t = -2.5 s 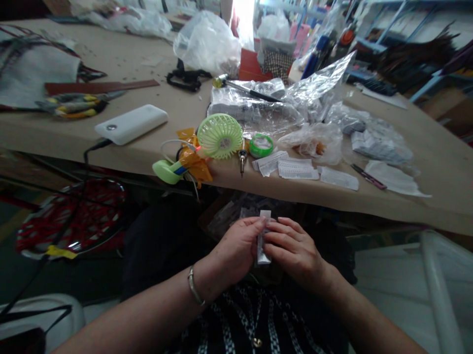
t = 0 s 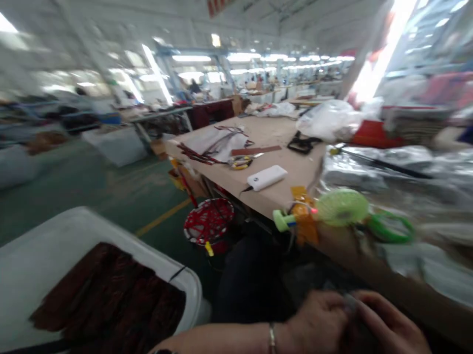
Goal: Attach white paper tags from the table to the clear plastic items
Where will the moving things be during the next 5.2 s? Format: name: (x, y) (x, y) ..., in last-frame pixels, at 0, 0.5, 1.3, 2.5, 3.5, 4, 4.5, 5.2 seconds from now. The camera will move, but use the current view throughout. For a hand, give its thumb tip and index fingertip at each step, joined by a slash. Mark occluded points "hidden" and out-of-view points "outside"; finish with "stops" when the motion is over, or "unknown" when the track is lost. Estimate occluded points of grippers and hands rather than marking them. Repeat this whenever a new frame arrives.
white paper tags: (350, 305) (356, 277) (353, 260) hidden hidden hidden hidden hidden
white paper tags: hidden hidden hidden hidden (401, 258) (409, 291) (398, 309) (413, 313)
left hand: (363, 309)/(364, 326) (360, 284)/(364, 295) (356, 251)/(357, 261) (341, 269)/(346, 277) (359, 296)/(365, 308) (408, 278)/(419, 289) (410, 300)/(415, 306) (438, 310)/(437, 312)

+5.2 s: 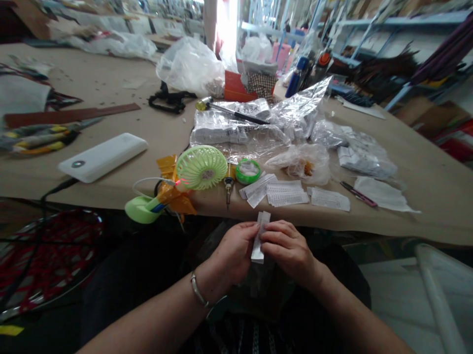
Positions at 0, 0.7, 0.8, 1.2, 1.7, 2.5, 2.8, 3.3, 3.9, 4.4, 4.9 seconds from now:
white paper tags: (260, 237) (261, 243) (262, 243) (264, 247) (259, 248) (260, 259) (255, 262) (255, 269) (249, 261) (241, 256) (233, 235)
left hand: (269, 227)/(270, 228) (268, 231)/(271, 234) (268, 232)/(271, 234) (271, 233)/(275, 238) (269, 235)/(271, 237) (267, 242)/(274, 249) (268, 246)/(270, 255) (270, 253)/(269, 263) (260, 246)/(262, 255) (251, 242)/(256, 248) (238, 235)/(239, 254)
right hand: (267, 249)/(260, 251) (321, 216)/(322, 202) (324, 217)/(320, 205) (326, 222)/(322, 217) (265, 256)/(258, 257) (267, 237)/(268, 239) (264, 240)/(263, 238) (261, 255)/(252, 245) (260, 244)/(253, 233) (253, 234)/(254, 236) (239, 228)/(241, 231)

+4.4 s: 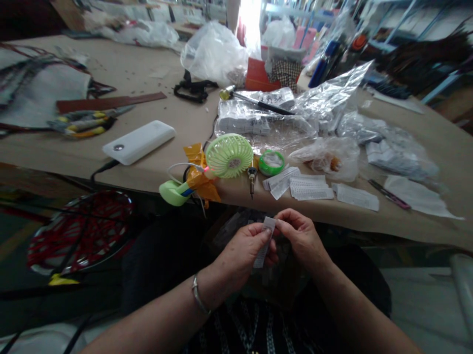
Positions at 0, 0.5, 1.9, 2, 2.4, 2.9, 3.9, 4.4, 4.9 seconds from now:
white paper tags: (265, 243) (256, 223) (249, 207) (249, 208) (246, 217) hidden hidden hidden hidden
white paper tags: hidden hidden hidden hidden hidden (278, 191) (277, 226) (284, 230) (286, 233)
left hand: (274, 231)/(279, 237) (263, 223)/(263, 241) (246, 201)/(251, 208) (246, 203)/(251, 209) (244, 209)/(248, 212) (251, 220)/(256, 223) (283, 214)/(287, 218) (294, 219)/(296, 220) (297, 221)/(297, 224)
right hand: (276, 223)/(277, 226) (262, 217)/(264, 220) (255, 200)/(254, 203) (255, 202)/(253, 205) (278, 206)/(273, 200) (282, 200)/(277, 195) (311, 205)/(307, 201) (294, 236)/(289, 237) (290, 244)/(283, 243)

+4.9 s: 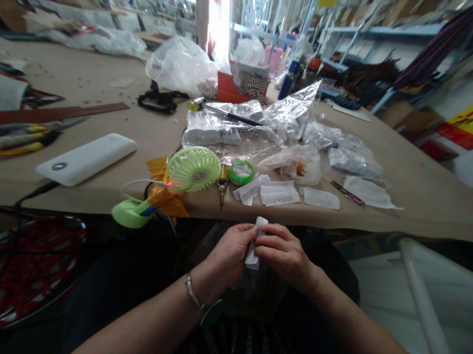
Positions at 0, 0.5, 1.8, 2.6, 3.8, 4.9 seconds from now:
white paper tags: (256, 244) (255, 246) (251, 248) (247, 265) (249, 275) (238, 265)
left hand: (265, 231)/(266, 233) (261, 231)/(264, 236) (262, 232)/(261, 237) (260, 250)/(261, 256) (263, 258)/(263, 270) (251, 251)/(251, 258)
right hand: (261, 254)/(253, 254) (311, 217)/(312, 204) (262, 255)/(257, 246) (258, 244)/(255, 232) (259, 264)/(246, 250) (247, 246)/(240, 233)

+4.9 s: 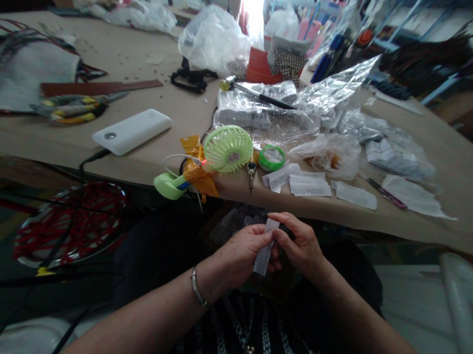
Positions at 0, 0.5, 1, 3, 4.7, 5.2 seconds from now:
white paper tags: (266, 247) (257, 241) (250, 208) hidden hidden hidden
left hand: (281, 235)/(279, 242) (270, 225)/(270, 236) (252, 212)/(256, 217) (168, 257)/(172, 248) unknown
right hand: (276, 231)/(269, 217) (267, 219)/(268, 224) (255, 207)/(257, 213) unknown

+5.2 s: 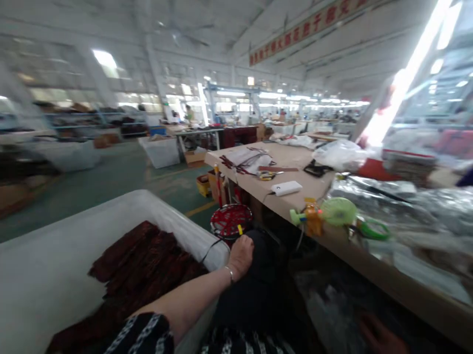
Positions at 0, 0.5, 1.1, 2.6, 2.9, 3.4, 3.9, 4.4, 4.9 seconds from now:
white paper tags: hidden hidden hidden (367, 261) (365, 270) (368, 277) (374, 277) (370, 280) (366, 282)
left hand: (253, 246)/(254, 247) (265, 282)/(266, 288) (293, 289)/(295, 296) (372, 253)/(379, 262) (376, 264)/(380, 268) (380, 271)/(383, 274) (391, 271)/(393, 276) (381, 275)/(384, 278) (379, 278)/(382, 282)
right hand: (363, 313)/(360, 312) (396, 309)/(390, 319) (380, 231)/(379, 222) (372, 275)/(365, 273) (406, 277)/(403, 265) (425, 279)/(416, 276) (379, 290)/(371, 289) outside outside

